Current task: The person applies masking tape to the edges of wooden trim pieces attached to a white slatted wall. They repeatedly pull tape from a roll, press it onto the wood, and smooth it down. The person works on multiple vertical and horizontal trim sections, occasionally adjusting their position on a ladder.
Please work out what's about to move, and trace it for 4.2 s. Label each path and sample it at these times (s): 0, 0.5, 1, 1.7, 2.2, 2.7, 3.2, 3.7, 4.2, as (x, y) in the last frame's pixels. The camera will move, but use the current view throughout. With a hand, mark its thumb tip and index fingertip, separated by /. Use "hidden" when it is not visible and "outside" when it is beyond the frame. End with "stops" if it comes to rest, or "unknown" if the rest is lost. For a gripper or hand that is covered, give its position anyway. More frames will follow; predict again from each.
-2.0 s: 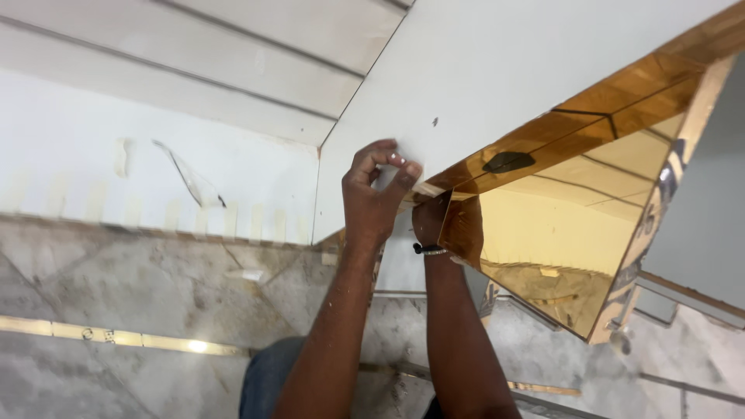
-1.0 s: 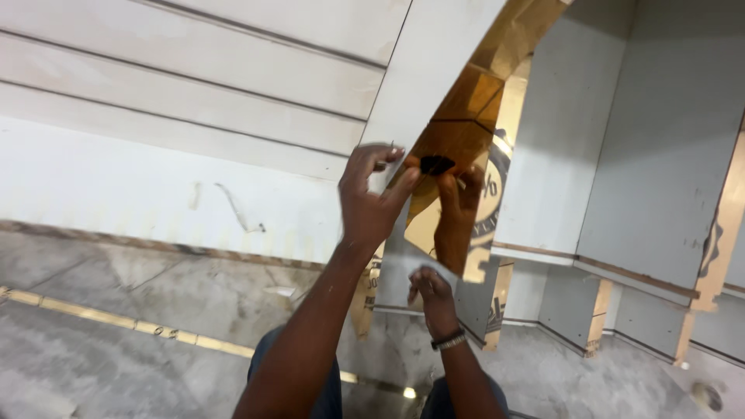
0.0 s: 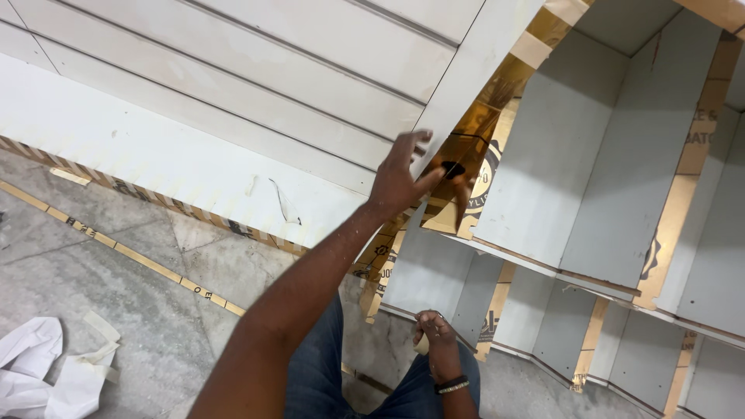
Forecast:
masking tape roll: (421, 342) (416, 345) (416, 333) (383, 366) (429, 267) (435, 233) (439, 234) (430, 247) (422, 351)
strip of masking tape: hidden hidden hidden hidden (391, 257) (400, 241) (399, 245) (391, 233) hidden
left hand: (445, 170)/(431, 128) (467, 140)/(442, 96) (433, 188)/(407, 152) (378, 345)/(372, 344) (370, 243)/(368, 244) (388, 218)/(380, 217) (406, 247)/(379, 227) (404, 237)/(373, 218) (375, 256)/(354, 237)
right hand: (423, 316)/(416, 322) (417, 319)/(410, 325) (400, 340)/(412, 309) (387, 379)/(382, 332) (413, 272)/(410, 264) (422, 242)/(420, 236) (422, 245)/(422, 243) (428, 225)/(422, 229) (419, 335)/(415, 339)

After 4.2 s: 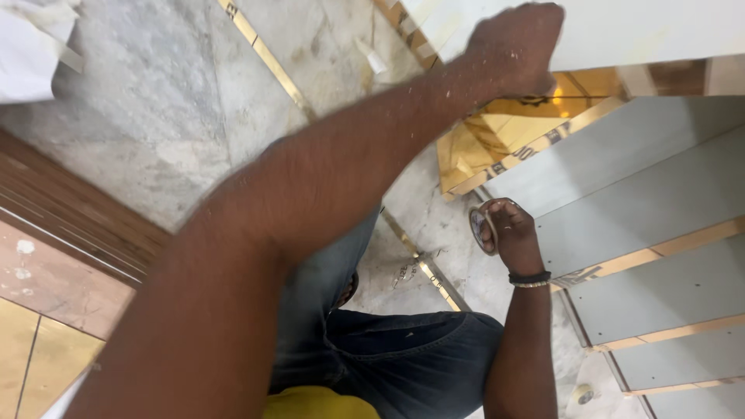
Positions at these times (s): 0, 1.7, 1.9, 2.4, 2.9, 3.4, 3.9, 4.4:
masking tape roll: (483, 229) (410, 202) (407, 190) (423, 181) (434, 170) (410, 199) hidden hidden
strip of masking tape: hidden hidden hidden hidden (426, 144) (457, 112) (479, 118) (491, 108)
left hand: (551, 99)/(548, 41) (427, 112)/(403, 96) (403, 165)/(381, 142) (418, 155)/(409, 147) (427, 133)/(419, 126) (452, 108)/(449, 88) unknown
right hand: (494, 213)/(486, 214) (400, 217)/(409, 186) (394, 206)/(413, 167) (412, 191)/(421, 146) (434, 162)/(419, 162) (402, 206)/(431, 176) (512, 130)/(521, 135) (524, 120)/(527, 125)

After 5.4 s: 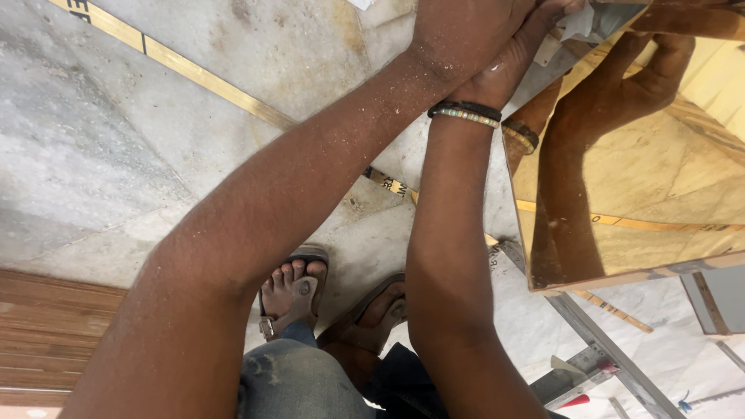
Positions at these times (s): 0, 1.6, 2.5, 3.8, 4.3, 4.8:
left hand: (568, 12)/(555, 11) (532, 33)/outside (76, 205)/(43, 160) (20, 58)/(10, 41) unknown
right hand: (641, 27)/(640, 21) (542, 36)/(581, 20) (421, 53)/(416, 45) (366, 146)/(355, 149) (661, 159)/(632, 137) outside

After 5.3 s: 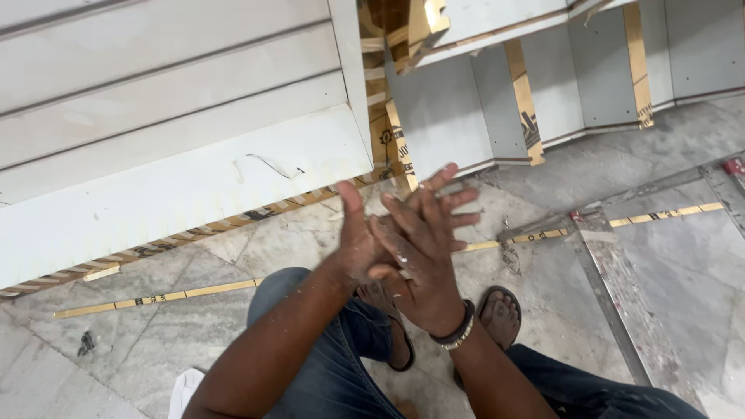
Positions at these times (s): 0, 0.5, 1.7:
left hand: (336, 190)/(452, 170) (371, 216)/(451, 185) (337, 215)/(459, 193)
right hand: (370, 264)/(369, 218) (390, 241)/(395, 243) (407, 256)/(415, 225)

